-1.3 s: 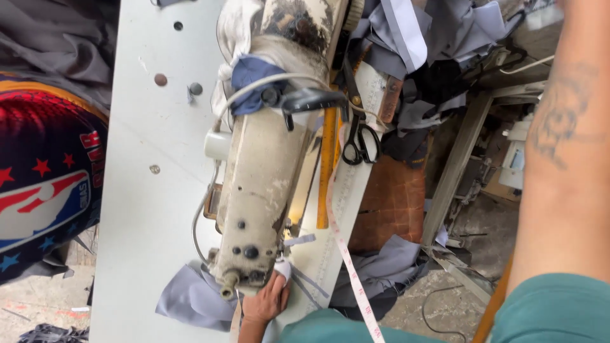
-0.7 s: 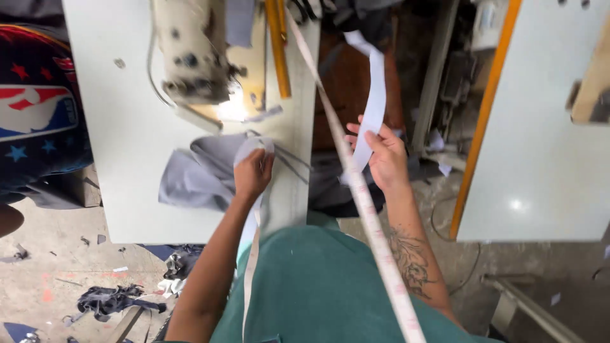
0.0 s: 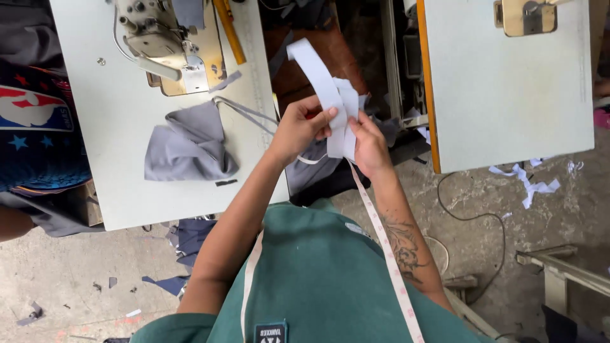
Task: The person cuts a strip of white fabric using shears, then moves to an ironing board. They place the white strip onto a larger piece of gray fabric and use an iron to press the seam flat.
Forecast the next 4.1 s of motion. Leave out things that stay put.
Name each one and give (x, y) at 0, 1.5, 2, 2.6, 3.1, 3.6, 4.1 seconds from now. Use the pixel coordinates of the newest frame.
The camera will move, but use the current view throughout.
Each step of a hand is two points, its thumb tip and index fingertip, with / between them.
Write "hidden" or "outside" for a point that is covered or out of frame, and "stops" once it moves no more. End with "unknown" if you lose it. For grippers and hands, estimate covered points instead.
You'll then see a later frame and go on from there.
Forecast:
white fabric strip: (347, 110) (368, 146) (349, 134) (350, 139) (346, 139) (344, 132) (340, 166)
white fabric strip: (322, 84) (353, 93) (321, 3) outside outside (324, 62) (352, 102)
round orange tailor's chalk: hidden hidden hidden (310, 93) (291, 73) (278, 52) (313, 74)
left hand: (338, 108)/(338, 110) (376, 112)/(385, 99) (340, 64)/(366, 52) (341, 60)/(360, 73) (312, 35)/(321, 32) (291, 3)/outside (346, 50)/(367, 66)
right hand: (350, 117)/(343, 108) (365, 166)/(354, 175) (356, 191)/(347, 199) (362, 206)/(353, 214) (363, 213)/(357, 216) (368, 220)/(359, 223) (384, 182)/(383, 174)

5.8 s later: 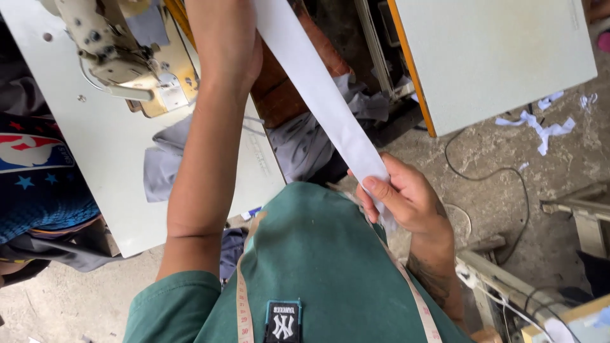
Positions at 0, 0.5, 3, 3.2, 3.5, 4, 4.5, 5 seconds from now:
white fabric strip: (319, 91) (299, 93) (258, 95) (312, 100) (389, 125) (390, 220) (324, 265) outside
white fabric strip: (319, 91) (299, 93) (258, 95) (312, 100) (389, 125) (390, 220) (324, 265) outside
gray fabric panel: (164, 162) (164, 162) (164, 162) (164, 162) (164, 162) (164, 162) (218, 231) outside
right hand: (365, 179)/(361, 194) (360, 187)/(350, 195) (383, 181)/(374, 159) (368, 190)/(372, 162) (359, 178)/(375, 137) (369, 242)/(362, 242) (303, 277)/(297, 279) outside/(303, 339)

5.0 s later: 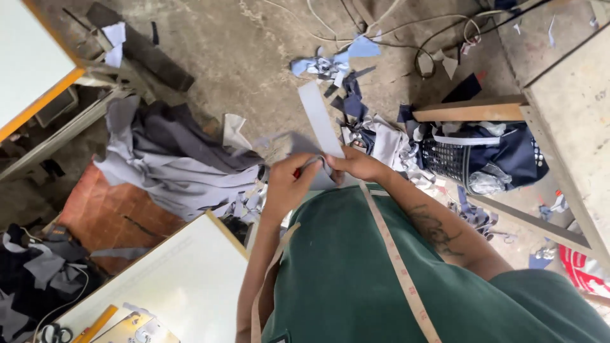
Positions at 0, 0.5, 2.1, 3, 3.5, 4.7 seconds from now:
white fabric strip: (322, 124) (546, 75) outside outside outside outside
white fabric strip: (322, 124) (546, 75) outside outside outside outside
gray fabric panel: (307, 162) (577, 63) outside outside outside outside
left hand: (317, 162)/(319, 162) (439, 87)/(429, 74) outside outside unknown
right hand: (320, 161)/(323, 176) (497, 102)/(498, 94) outside outside outside outside

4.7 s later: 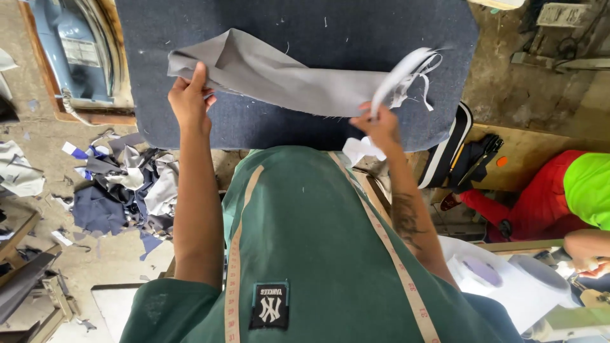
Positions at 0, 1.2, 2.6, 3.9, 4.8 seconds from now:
white fabric strip: (396, 78) (321, 104) (398, 107) (401, 128) (465, 206)
white fabric strip: (396, 78) (321, 104) (398, 107) (401, 128) (465, 206)
gray fabric panel: (286, 81) (260, 93) (303, 43) (294, 98) (288, 104)
left hand: (203, 66)/(203, 84) (153, 41)/(187, 71) (200, 105)/(202, 112) (200, 147)/(198, 152) (193, 153)/(197, 160)
right hand: (359, 119)/(369, 108) (334, 115)/(326, 107) (424, 127)/(421, 110) (387, 157)/(397, 151) (526, 242)/(529, 239)

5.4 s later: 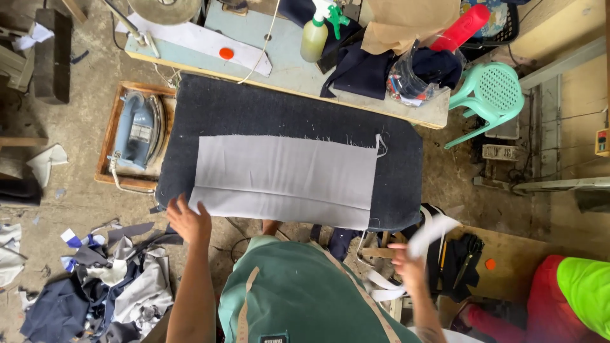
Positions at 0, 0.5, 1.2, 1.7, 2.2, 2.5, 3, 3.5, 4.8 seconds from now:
white fabric strip: (424, 238) (384, 233) (371, 234) (360, 173) (310, 165) (299, 141) (237, 118) (253, 136) (280, 164)
white fabric strip: (424, 238) (385, 234) (372, 235) (366, 180) (320, 173) (317, 149) (375, 66) (342, 51) (342, 51)
left hand: (198, 203)/(182, 197) (204, 209)/(189, 205) (207, 206)/(194, 195) (291, 190)/(292, 177) (317, 175)/(314, 178) (306, 134)/(303, 145) (250, 118)/(260, 120) (268, 140)/(268, 135) (204, 150)/(200, 155)
right hand: (405, 248)/(396, 246) (353, 237)/(350, 231) (365, 249)/(364, 249) (363, 171)/(346, 172) (322, 168)/(317, 162) (320, 153)/(318, 145) (398, 32)/(401, 24) (286, 135)/(278, 138) (377, 182)/(378, 180)

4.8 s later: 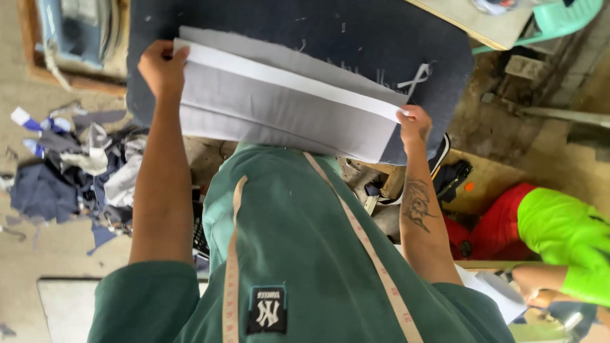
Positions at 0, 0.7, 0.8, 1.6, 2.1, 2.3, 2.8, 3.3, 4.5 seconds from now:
white fabric strip: (289, 80) (301, 84) (301, 83) (289, 77) (275, 81) stops
blue clothes iron: (84, 24) (84, 24) (84, 24) (84, 24) (84, 24) (84, 24) (98, 39) (161, 174) (400, 170)
left hand: (183, 47)/(178, 54) (187, 50)/(175, 53) (186, 49)/(174, 53) (182, 41)/(171, 47) (124, 39)/(125, 39) (64, 30)/(43, 23) (91, 40)/(70, 42) (165, 191)/(149, 188) (411, 140)/(417, 133)
right hand: (397, 111)/(400, 108) (395, 112)/(400, 109) (395, 112)/(401, 110) (396, 105)/(405, 108) (404, 115)/(412, 111) (409, 128)/(413, 124) (403, 136)/(404, 133) (361, 153)/(358, 150) (433, 169)/(407, 170)

